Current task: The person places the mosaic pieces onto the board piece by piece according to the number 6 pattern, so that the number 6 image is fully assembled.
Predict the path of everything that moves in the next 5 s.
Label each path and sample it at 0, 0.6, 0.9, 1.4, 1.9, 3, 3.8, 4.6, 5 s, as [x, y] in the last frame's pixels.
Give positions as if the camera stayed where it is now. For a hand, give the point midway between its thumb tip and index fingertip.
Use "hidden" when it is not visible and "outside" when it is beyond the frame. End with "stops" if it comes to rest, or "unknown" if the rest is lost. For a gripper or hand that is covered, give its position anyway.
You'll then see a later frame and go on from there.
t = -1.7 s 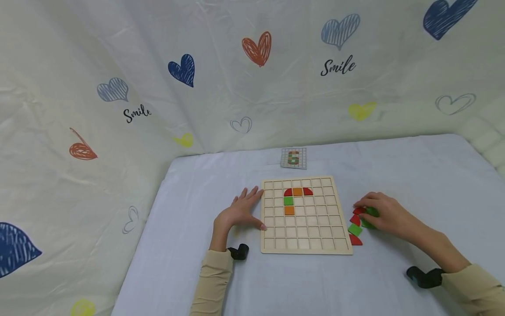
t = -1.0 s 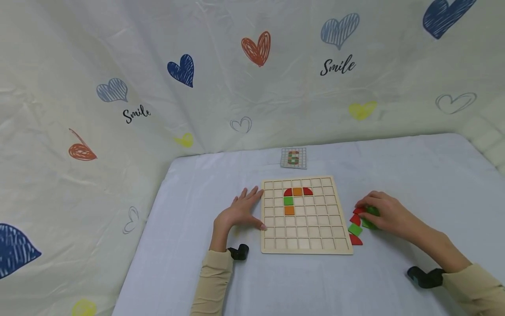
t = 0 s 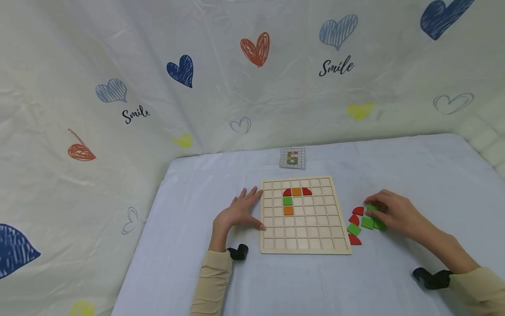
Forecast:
green square tile: [372, 208] [365, 206] [366, 208] [361, 207] [347, 205] [312, 205] [299, 209] stops
right hand: [373, 211] [371, 208] [369, 211] [366, 210] [352, 208] [317, 208] [304, 211] [313, 209] [334, 209]

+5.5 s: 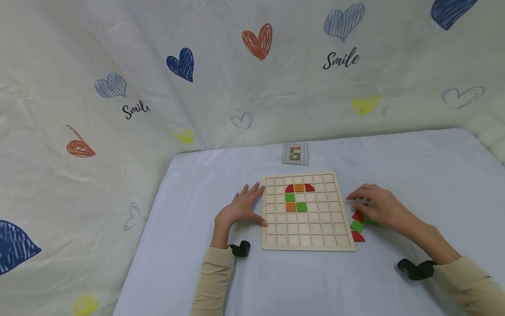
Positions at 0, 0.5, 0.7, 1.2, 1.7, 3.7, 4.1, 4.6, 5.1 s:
red quarter-circle tile: [363, 207] [363, 207] [362, 208] [360, 206] [358, 202] [313, 205] [312, 207] [311, 205] hidden
right hand: [358, 205] [367, 208] [368, 210] [367, 208] [363, 208] [318, 204] [317, 206] stops

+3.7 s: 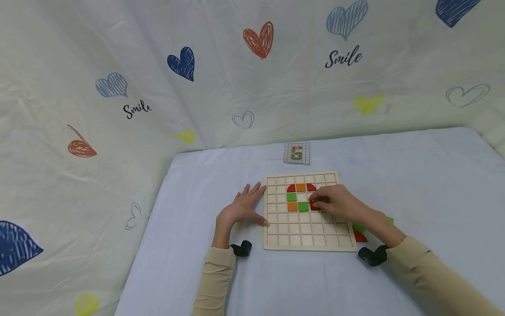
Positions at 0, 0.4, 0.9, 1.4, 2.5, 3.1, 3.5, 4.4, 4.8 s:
green square tile: [360, 227] [360, 227] [360, 227] [360, 227] [360, 227] [361, 229] [363, 227] [352, 220] [346, 217]
right hand: [320, 204] [319, 206] [315, 211] [318, 209] [364, 223] [368, 232] [370, 230] [360, 221] [355, 220]

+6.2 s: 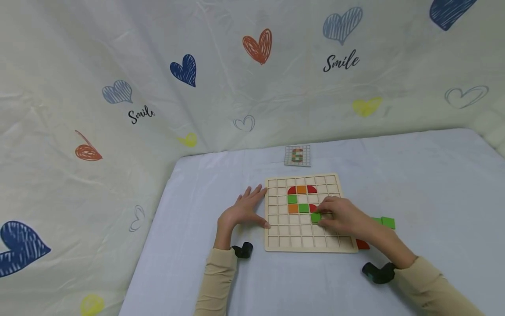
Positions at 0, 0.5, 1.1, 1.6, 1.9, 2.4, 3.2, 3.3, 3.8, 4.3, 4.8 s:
red quarter-circle tile: [362, 245] [362, 245] [362, 245] [362, 245] [360, 241] [361, 242] [360, 239] [360, 238] [350, 232] [335, 229] [321, 229]
right hand: [323, 220] [324, 221] [343, 225] [359, 241] [361, 243] [364, 248] [363, 245] [363, 245] [354, 238] [341, 230] [328, 229]

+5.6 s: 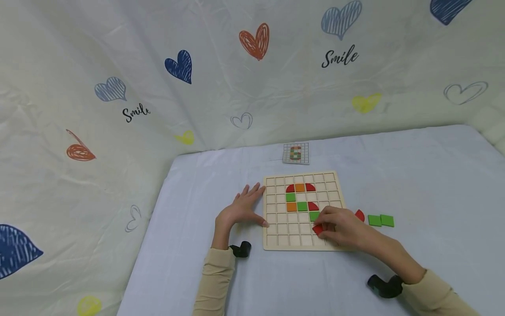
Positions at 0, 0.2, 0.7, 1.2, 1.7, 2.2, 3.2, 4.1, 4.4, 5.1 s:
green square tile: [375, 220] [375, 220] [375, 220] [375, 220] [375, 220] [375, 220] [373, 216] [352, 217] [343, 219] [325, 224]
right hand: [322, 233] [321, 232] [319, 231] [328, 229] [351, 221] [371, 219] [374, 221] [360, 220] [350, 223] [333, 228]

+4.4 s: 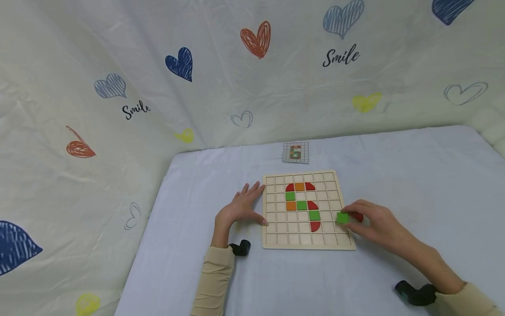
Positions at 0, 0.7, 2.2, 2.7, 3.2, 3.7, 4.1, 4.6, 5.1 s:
green square tile: [342, 219] [325, 223] [304, 226] stops
right hand: [349, 222] [332, 227] [311, 229] [311, 230] [324, 225] [350, 220] [360, 219] [364, 222] [367, 220]

